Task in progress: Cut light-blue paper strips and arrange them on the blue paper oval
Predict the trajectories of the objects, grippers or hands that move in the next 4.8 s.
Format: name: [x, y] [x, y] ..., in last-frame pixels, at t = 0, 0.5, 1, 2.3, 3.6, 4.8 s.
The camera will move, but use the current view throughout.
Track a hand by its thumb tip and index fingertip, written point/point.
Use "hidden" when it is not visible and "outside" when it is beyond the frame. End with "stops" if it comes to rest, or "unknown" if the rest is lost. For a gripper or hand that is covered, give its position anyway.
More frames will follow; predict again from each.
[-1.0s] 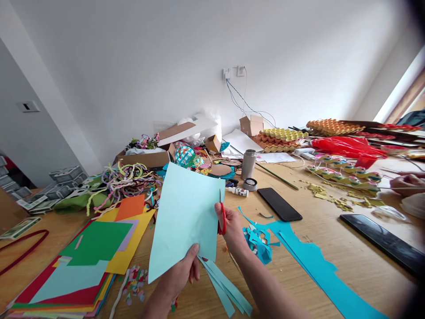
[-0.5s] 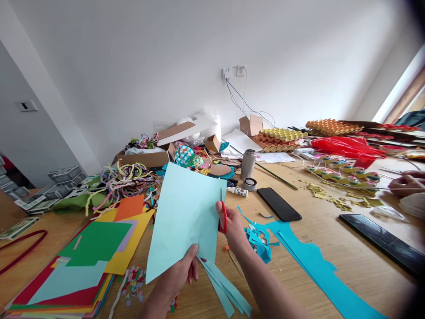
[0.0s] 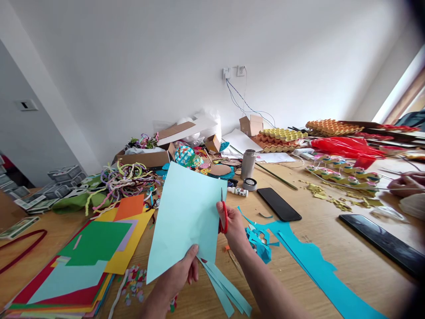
left hand: [199, 244]/[196, 278] [199, 244]/[195, 279] [199, 244]/[195, 279] [197, 242]/[199, 270] [201, 246]/[202, 273] [203, 246]/[198, 281]
right hand: [218, 201]/[219, 222] [219, 200]/[219, 220] [219, 200]/[220, 221] [217, 201]/[219, 220] [223, 197]/[228, 217] [224, 198]/[222, 216]

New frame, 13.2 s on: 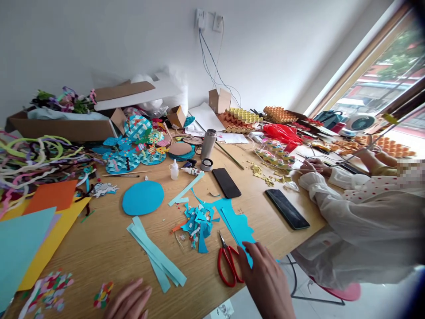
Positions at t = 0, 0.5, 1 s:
right hand: [240, 247]/[239, 247] [242, 240]/[240, 233] [235, 231]/[231, 218]

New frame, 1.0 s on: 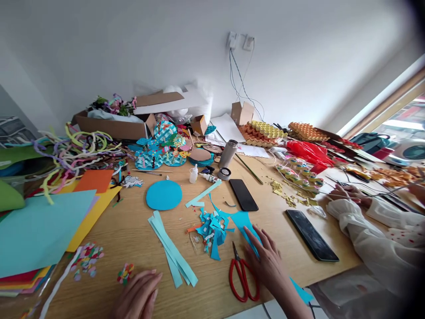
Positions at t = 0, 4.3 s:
left hand: [152, 292]/[163, 279] [103, 316]/[113, 304]
right hand: [249, 246]/[246, 231] [224, 273]/[229, 265]

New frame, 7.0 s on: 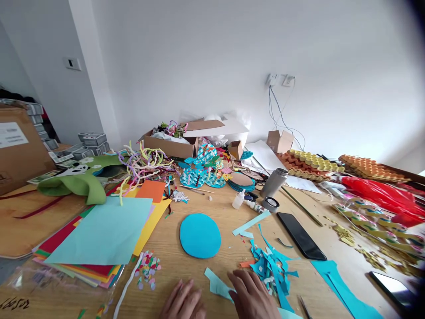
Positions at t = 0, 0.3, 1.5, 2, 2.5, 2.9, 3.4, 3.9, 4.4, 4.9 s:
bunch of light-blue paper strips: [226, 290] [238, 294] stops
small white labelled glue bottle: [255, 206] [255, 206] [255, 206] [255, 206] [255, 206] [255, 206] [254, 204] [242, 204] [228, 204] [227, 206]
right hand: [233, 286]/[224, 272] [208, 259]/[208, 232] unknown

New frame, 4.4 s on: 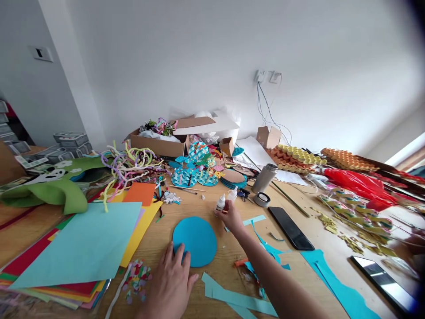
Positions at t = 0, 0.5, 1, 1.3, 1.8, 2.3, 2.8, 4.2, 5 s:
blue paper oval: [195, 241] [195, 242] [195, 243] [195, 242] [187, 231] [178, 230] [182, 232] [186, 238] [187, 238]
clear pen with black tip: [189, 191] [191, 195] [193, 199] [194, 202] [204, 206] [233, 212] [230, 236] [215, 263] [215, 261]
left hand: [192, 272]/[190, 255] [192, 269]/[190, 254] [191, 267]/[190, 255] [190, 267]/[192, 258] [170, 233]/[163, 217] [165, 229]/[164, 218] [168, 232]/[168, 219] [178, 234]/[181, 225] [178, 235]/[180, 225]
right hand: [216, 209]/[223, 203] [185, 197]/[186, 194] [188, 198]/[190, 191] [205, 212]/[203, 212] [210, 221]/[209, 225] [226, 227]/[227, 224] [214, 255]/[230, 244] [200, 250]/[202, 253] [201, 248]/[202, 253]

